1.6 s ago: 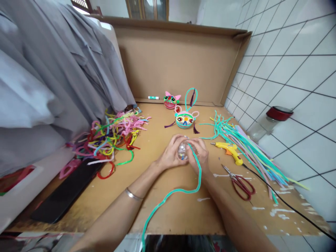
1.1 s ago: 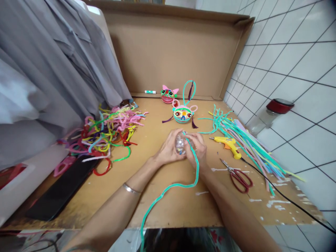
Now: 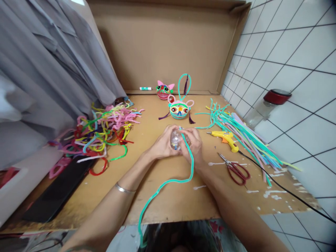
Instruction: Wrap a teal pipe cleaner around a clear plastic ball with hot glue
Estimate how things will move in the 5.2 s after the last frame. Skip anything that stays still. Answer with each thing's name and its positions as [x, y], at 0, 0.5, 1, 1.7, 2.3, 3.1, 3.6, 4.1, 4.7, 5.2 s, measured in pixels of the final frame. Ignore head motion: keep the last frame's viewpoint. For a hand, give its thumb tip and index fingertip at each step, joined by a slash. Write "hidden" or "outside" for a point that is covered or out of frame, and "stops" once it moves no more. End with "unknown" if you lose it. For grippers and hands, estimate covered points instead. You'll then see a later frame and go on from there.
long teal pipe cleaner: [171, 181] [170, 181] [159, 180] [155, 176] [149, 174] [151, 172] [155, 175] stops
right hand: [182, 139]/[178, 133] [181, 140]/[177, 132] [183, 137]/[185, 124] [185, 131]/[183, 125] [191, 129]/[184, 129] [189, 133]/[184, 130] [191, 131]/[188, 129] [191, 130]/[188, 129] [190, 131]/[187, 130] [189, 133]/[185, 130]

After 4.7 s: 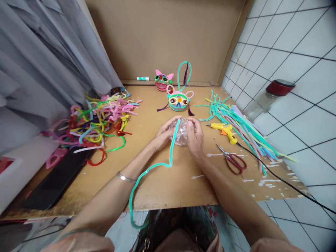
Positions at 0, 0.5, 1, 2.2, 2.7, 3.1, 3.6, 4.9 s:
long teal pipe cleaner: [153, 167] [152, 166] [154, 167] [153, 167] [148, 165] [146, 167] [148, 166] [150, 165]
left hand: [179, 129]/[181, 119] [178, 127]/[181, 119] [179, 126]/[182, 120] [179, 126]/[182, 120] [175, 121]/[182, 121] [176, 123]/[182, 119] unknown
right hand: [190, 122]/[187, 121] [189, 124]/[185, 121] [188, 125]/[185, 122] [190, 121]/[187, 123] [182, 124]/[186, 119] [186, 125]/[187, 119] [186, 124]/[187, 119] [191, 120]/[189, 121]

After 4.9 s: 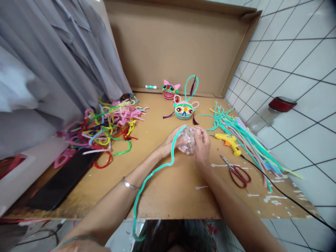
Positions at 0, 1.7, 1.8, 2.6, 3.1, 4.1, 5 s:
clear plastic ball: [187, 141] [184, 140] [184, 140] [182, 134] [182, 137] [184, 140] [185, 141]
long teal pipe cleaner: [155, 171] [153, 168] [153, 168] [157, 166] [178, 174] [183, 175] [181, 175]
right hand: [197, 130]/[195, 130] [193, 133]/[189, 128] [193, 134]/[189, 128] [187, 139]/[191, 123] [190, 136]/[185, 132] [194, 133]/[189, 131] [191, 133]/[188, 134]

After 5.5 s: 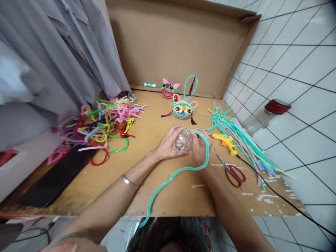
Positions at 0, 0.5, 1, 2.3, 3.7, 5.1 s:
long teal pipe cleaner: [183, 169] [180, 171] [177, 174] [193, 172] [186, 172] [188, 177]
left hand: [188, 155]/[187, 128] [186, 149]/[185, 128] [187, 150]/[183, 123] [191, 155]/[192, 134] [190, 154]/[190, 132] [182, 135]/[183, 132]
right hand: [193, 131]/[188, 133] [190, 133]/[186, 130] [188, 133]/[185, 131] [199, 129]/[196, 132] [195, 130]/[192, 134] [194, 130]/[190, 132]

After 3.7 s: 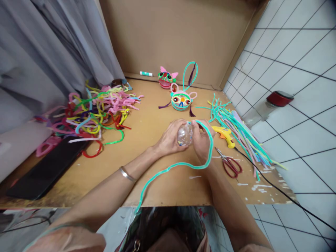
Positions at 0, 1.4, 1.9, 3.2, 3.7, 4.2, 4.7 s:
clear plastic ball: [185, 135] [185, 130] [178, 120] [177, 115] stops
long teal pipe cleaner: [183, 164] [186, 169] [185, 168] [155, 172] [150, 176] [155, 178] [158, 180]
left hand: [188, 146]/[188, 123] [180, 126]/[181, 124] [184, 125]/[184, 124] [186, 124]/[181, 125] [186, 126]/[181, 129] [188, 128]/[183, 132] [188, 131]/[183, 136]
right hand: [194, 121]/[191, 126] [193, 121]/[188, 123] [193, 121]/[188, 123] [187, 123]/[185, 122] [181, 126]/[181, 124] [184, 126]/[184, 127] [185, 126]/[185, 127]

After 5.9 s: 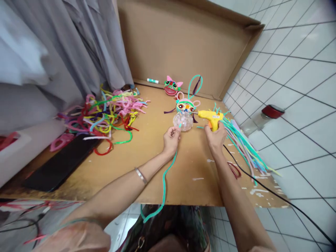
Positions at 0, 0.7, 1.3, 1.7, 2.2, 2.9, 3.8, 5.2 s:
long teal pipe cleaner: [164, 178] [164, 177] [165, 177] [165, 176] [164, 175] [164, 175] [165, 175] [159, 170]
yellow hot glue gun: [212, 118] [200, 125] [201, 124] [199, 126] [200, 124] [200, 125] [199, 125] [224, 129]
right hand: [208, 125]/[211, 124] [196, 132]/[199, 130] [197, 132]/[201, 130] [197, 133]/[200, 131] [198, 132]/[201, 131] [197, 132]/[201, 131] [197, 133]/[200, 132] [218, 133]/[224, 134]

